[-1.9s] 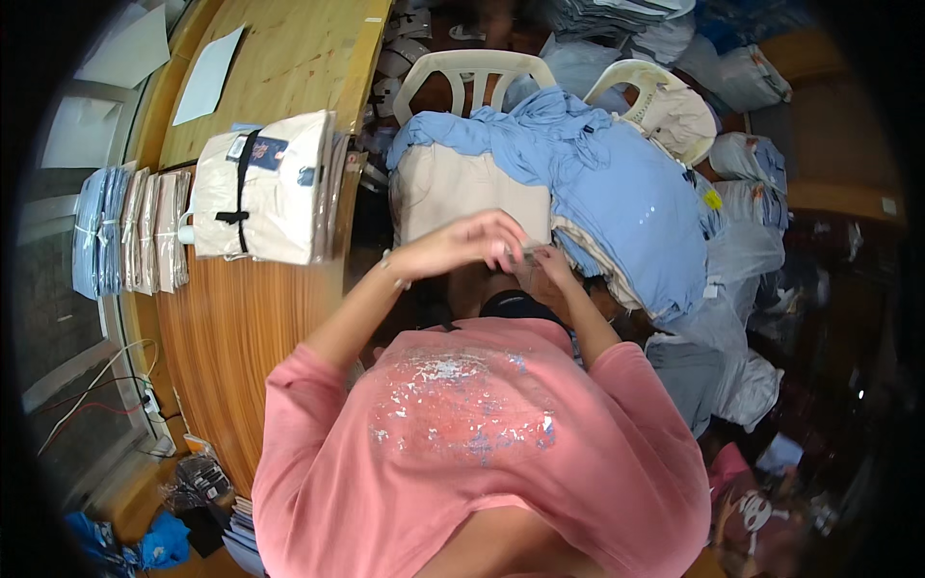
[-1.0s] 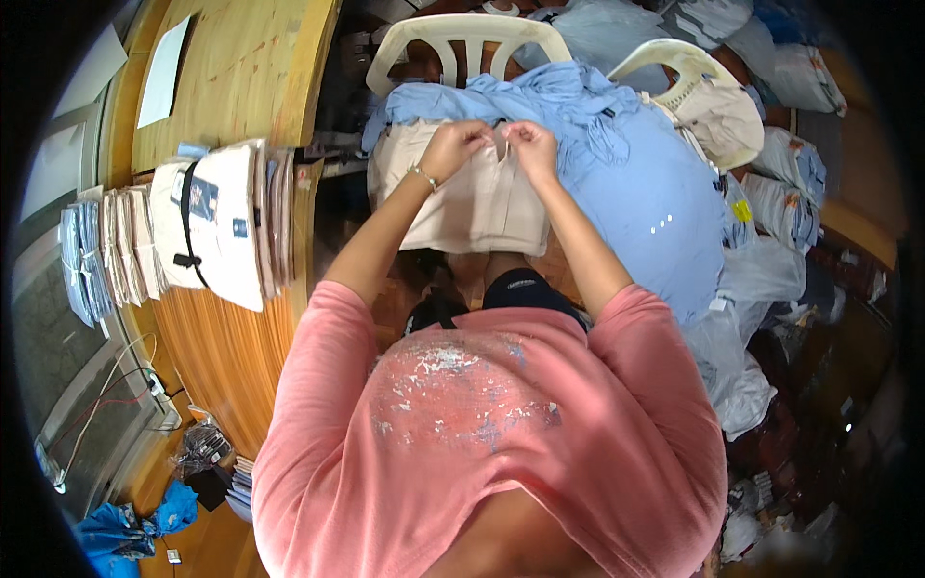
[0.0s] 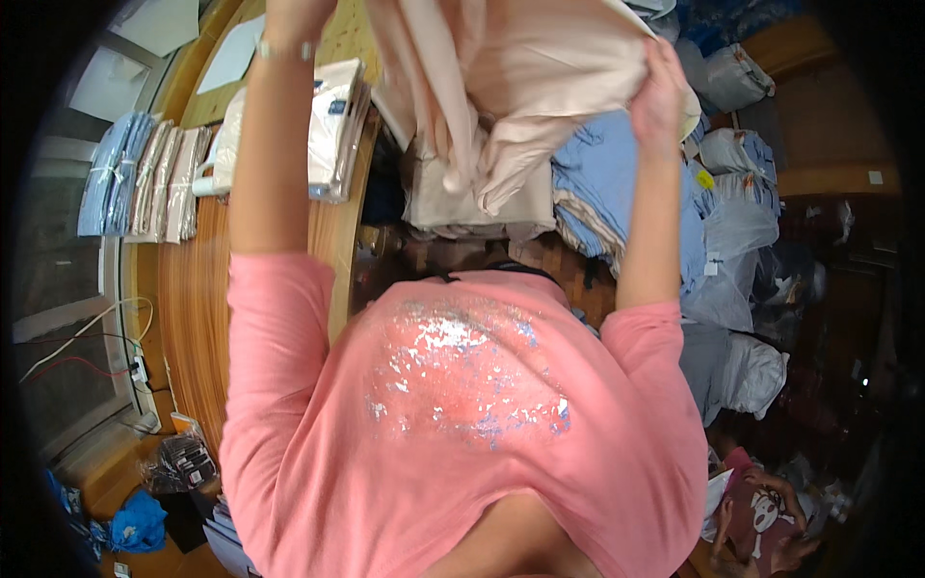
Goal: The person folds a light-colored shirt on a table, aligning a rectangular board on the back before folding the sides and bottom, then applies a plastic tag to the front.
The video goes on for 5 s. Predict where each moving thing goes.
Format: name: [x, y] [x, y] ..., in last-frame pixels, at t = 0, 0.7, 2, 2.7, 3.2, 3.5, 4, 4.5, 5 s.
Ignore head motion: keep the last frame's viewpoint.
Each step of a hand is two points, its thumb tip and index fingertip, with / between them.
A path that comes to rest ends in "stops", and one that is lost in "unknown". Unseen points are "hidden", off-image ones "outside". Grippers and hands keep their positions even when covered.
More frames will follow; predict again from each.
cream button-front shirt: [506, 79] [485, 143] [471, 127] [469, 133] [461, 137] [489, 95] [490, 119] [551, 106] [528, 111]
right hand: [634, 45]/[628, 39] [477, 100]/[477, 101] [499, 176]/[500, 169] [501, 193]/[499, 185] [507, 132]/[490, 132] [560, 87]/[561, 73] [546, 128]/[547, 135] [627, 107]/[617, 104] [670, 57]/[634, 35]

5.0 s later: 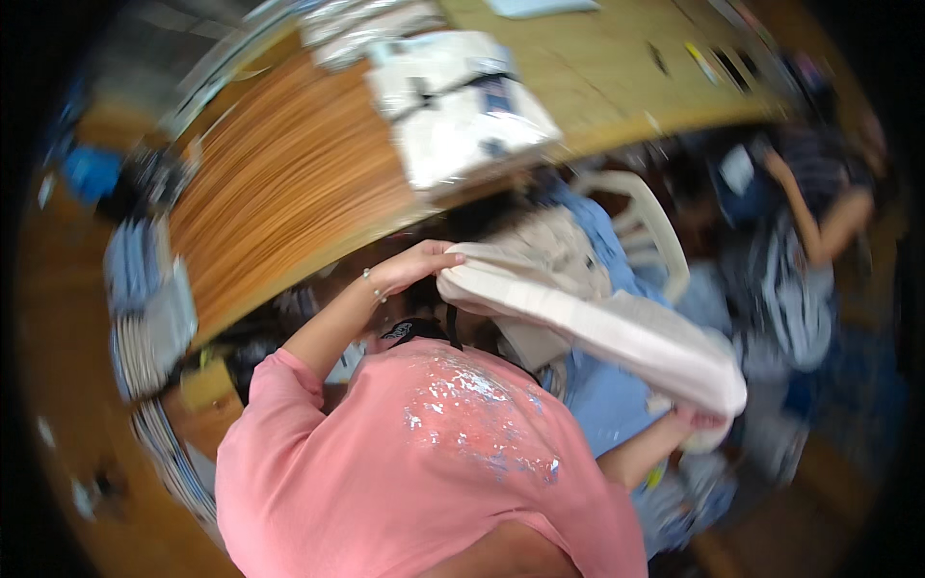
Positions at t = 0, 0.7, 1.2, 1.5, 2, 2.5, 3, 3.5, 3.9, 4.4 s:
cream button-front shirt: [593, 321] [179, 153] [242, 174] [257, 205] [283, 205] [280, 204] [279, 206] [276, 205] [249, 207] [192, 114]
left hand: [465, 256]/[473, 262] [98, 199]/[96, 194] [195, 275]/[188, 277] [212, 281]/[208, 277] [257, 182]/[253, 181] [263, 177]/[259, 177] [236, 185]/[230, 179] [201, 219]/[197, 217] [177, 256]/[173, 255] [110, 125]/[112, 122]
right hand: [726, 415]/[731, 373] outside [359, 119]/[362, 122] [328, 154]/[334, 148] [274, 164]/[274, 162] [270, 164]/[270, 163] [293, 136]/[291, 128] [342, 109]/[355, 100] [341, 126]/[349, 118] outside

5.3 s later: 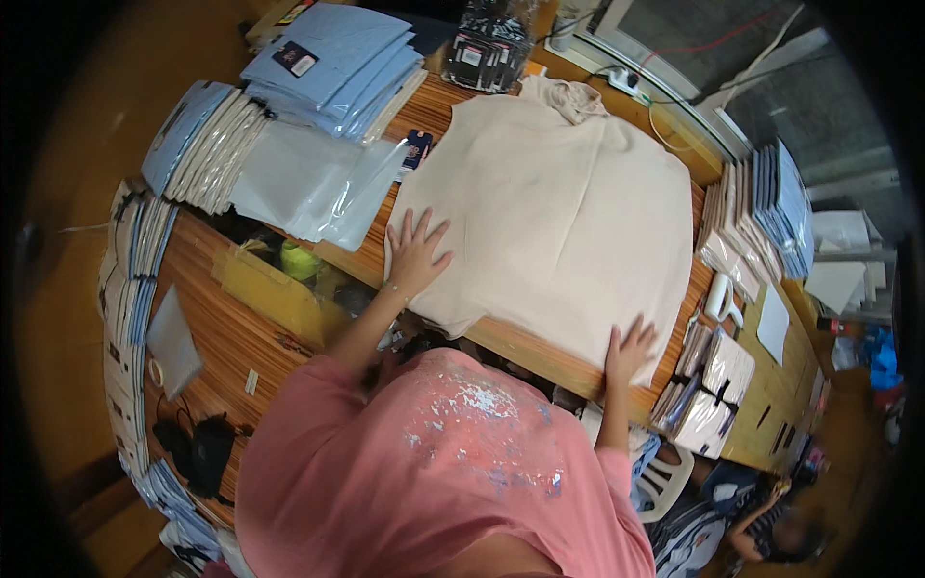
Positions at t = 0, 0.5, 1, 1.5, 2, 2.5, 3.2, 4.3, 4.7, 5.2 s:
cream button-front shirt: [549, 224] [560, 257] [553, 229] [536, 237] stops
translucent rectangular folding board: [286, 176] [286, 176] [286, 176] [286, 176] [288, 176] [227, 168] [530, 242] [488, 207] stops
left hand: [452, 254]/[447, 223] [479, 168]/[482, 154] [484, 169]/[488, 144] [342, 202]/[336, 180] [270, 206]/[267, 215] [200, 161]/[200, 162] [414, 230]/[403, 202] [444, 246]/[448, 221] [442, 249]/[445, 221] [429, 341]/[431, 348]
right hand: [612, 329]/[638, 314] [645, 294]/[662, 281] [653, 261]/[672, 243] [644, 343]/[676, 336] [606, 295]/[627, 270] [522, 275]/[527, 238] [585, 254]/[585, 243] [536, 224]/[547, 204] [538, 224]/[548, 203] [570, 387]/[571, 397]

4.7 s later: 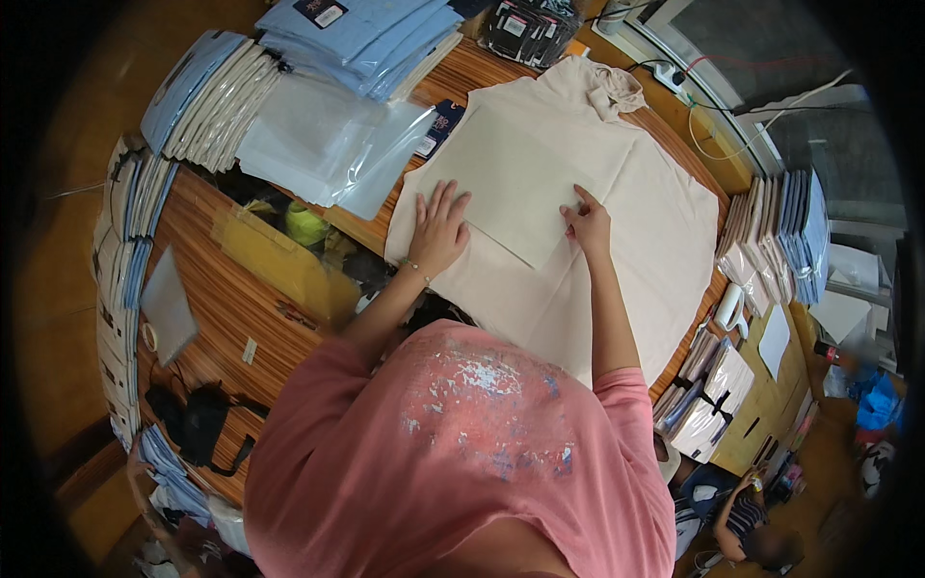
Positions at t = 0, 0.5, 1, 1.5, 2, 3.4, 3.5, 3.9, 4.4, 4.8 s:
cream button-front shirt: [564, 231] [564, 231] [582, 246] [592, 253] [604, 213] [573, 217] [582, 222] [559, 225] [564, 252] [566, 250]
translucent rectangular folding board: [513, 188] [440, 213] stops
left hand: [462, 224]/[468, 195] [438, 318]/[439, 325] [405, 282]/[417, 284] [381, 259]/[389, 251] [555, 196]/[568, 174] [465, 205]/[458, 180] [468, 209]/[461, 179] [473, 208]/[468, 184] [445, 223]/[454, 224] [377, 222]/[371, 212]
right hand: [565, 210]/[576, 188] [576, 379]/[575, 388] [614, 413]/[610, 413] [622, 408]/[621, 415] [704, 331]/[698, 323] [450, 135]/[462, 116] [465, 136]/[470, 117] [645, 128]/[635, 111] [625, 340]/[632, 325] [637, 342]/[643, 326]

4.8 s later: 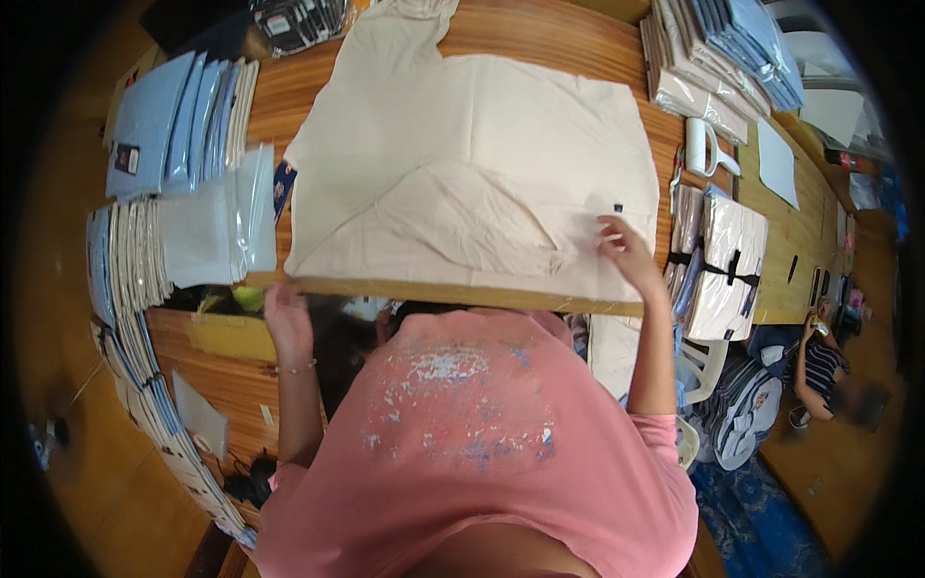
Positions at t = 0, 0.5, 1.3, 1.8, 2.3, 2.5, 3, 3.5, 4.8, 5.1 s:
cream button-front shirt: [470, 181] [484, 183] [450, 209] [419, 212] [469, 222] [468, 222] [482, 211] [490, 213] stops
left hand: [274, 273]/[272, 263] [367, 64]/[344, 61] [352, 277]/[350, 259] [325, 203]/[333, 197] [386, 202]/[375, 201] [355, 196]/[354, 176] [478, 259]/[489, 224] [483, 261]/[494, 227] [544, 278]/[542, 274] [537, 285]/[536, 281]
right hand: [600, 237]/[601, 215] [640, 115]/[638, 104] [511, 188]/[497, 161] [383, 264]/[363, 246] [570, 246]/[575, 225] [596, 227]/[589, 212] [642, 235]/[652, 237] [652, 199]/[654, 196] [659, 261]/[670, 245] [654, 264]/[660, 248]

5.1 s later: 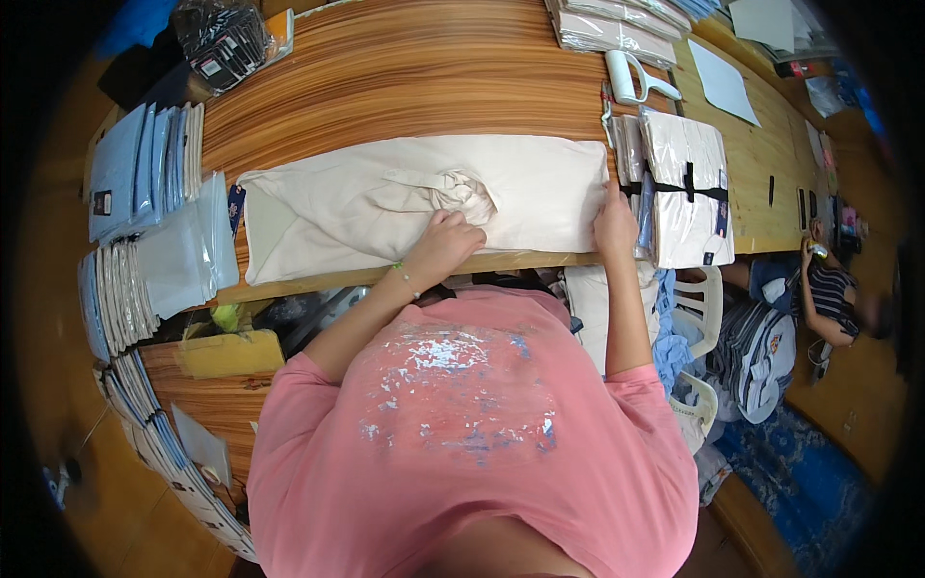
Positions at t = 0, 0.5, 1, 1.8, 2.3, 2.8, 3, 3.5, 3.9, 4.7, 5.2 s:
cream button-front shirt: [431, 199] [427, 203] [419, 201] [389, 196] [408, 201] [426, 199] [426, 198] [424, 197] [405, 202] [381, 208] [386, 205]
left hand: [479, 246]/[478, 242] [414, 191]/[412, 171] [376, 172]/[361, 162] [247, 182]/[247, 179] [336, 182]/[330, 160] [477, 205]/[474, 178] [465, 196]/[467, 180] [485, 206]/[482, 179] [452, 194]/[459, 170] [480, 168]/[494, 147] [503, 201]/[506, 160]
right hand: [608, 205]/[610, 187] [589, 189]/[593, 178] [487, 178]/[483, 158] [487, 170]/[477, 154] [585, 178]/[599, 162] [587, 196]/[596, 183] [585, 195]/[591, 177] [591, 189]/[587, 176] [555, 192]/[549, 157] [520, 181]/[520, 175] [533, 198]/[529, 188]

